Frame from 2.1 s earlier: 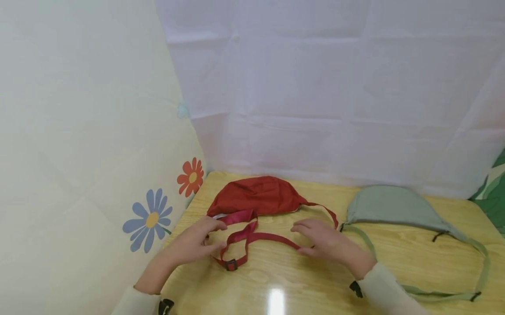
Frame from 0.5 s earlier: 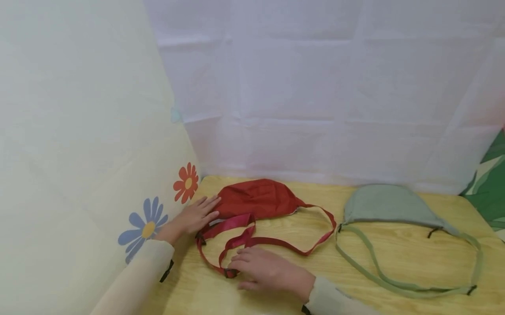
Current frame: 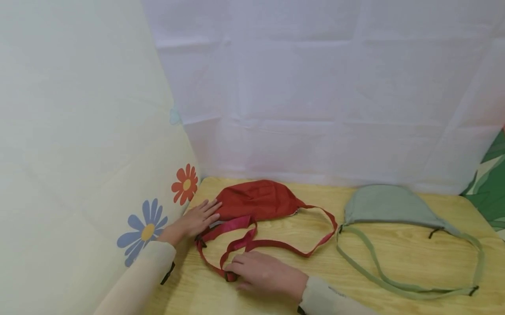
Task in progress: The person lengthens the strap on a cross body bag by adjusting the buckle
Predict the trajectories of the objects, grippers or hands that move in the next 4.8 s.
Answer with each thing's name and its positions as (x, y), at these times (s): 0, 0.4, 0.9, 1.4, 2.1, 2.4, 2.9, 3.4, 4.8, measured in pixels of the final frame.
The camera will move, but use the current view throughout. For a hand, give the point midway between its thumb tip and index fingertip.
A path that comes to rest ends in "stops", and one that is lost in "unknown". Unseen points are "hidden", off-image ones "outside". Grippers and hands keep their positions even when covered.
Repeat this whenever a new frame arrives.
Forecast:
right hand: (215, 277) (217, 273) (219, 258) (214, 253) (217, 262) (221, 262) (220, 280) (214, 291) (218, 294)

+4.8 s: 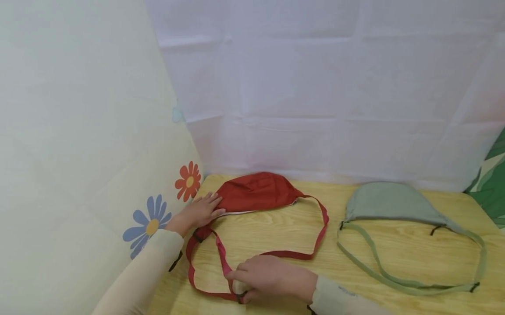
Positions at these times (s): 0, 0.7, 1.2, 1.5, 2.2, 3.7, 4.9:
left hand: (208, 203) (225, 197) (240, 196) (254, 198) (280, 207) (341, 240) (388, 277)
right hand: (220, 286) (243, 254) (265, 237) (284, 228) (320, 221) (377, 233) (414, 256)

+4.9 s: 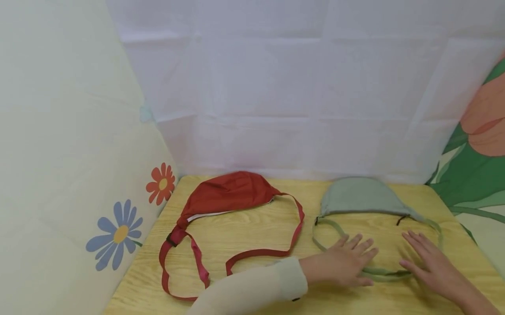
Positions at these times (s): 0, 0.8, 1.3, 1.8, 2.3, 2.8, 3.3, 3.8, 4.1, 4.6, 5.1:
left hand: (359, 265) (359, 272) (355, 268) (349, 258) (350, 249) (344, 243) (349, 241) (360, 242) (368, 243) (369, 243) (366, 234)
right hand: (381, 243) (391, 264) (397, 268) (396, 262) (402, 252) (402, 242) stops

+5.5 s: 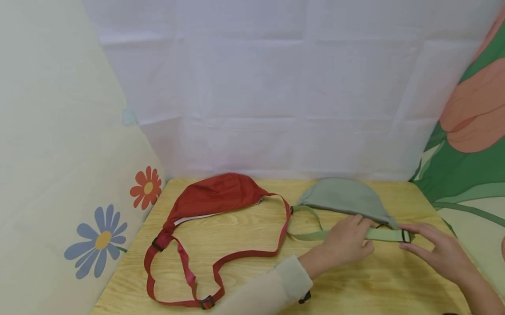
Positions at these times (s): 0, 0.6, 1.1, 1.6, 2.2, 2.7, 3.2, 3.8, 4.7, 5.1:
left hand: (355, 232) (357, 231) (359, 231) (361, 234) (363, 231) (363, 228) stops
right hand: (380, 236) (378, 234) (376, 233) (376, 233) (374, 232) (374, 231) stops

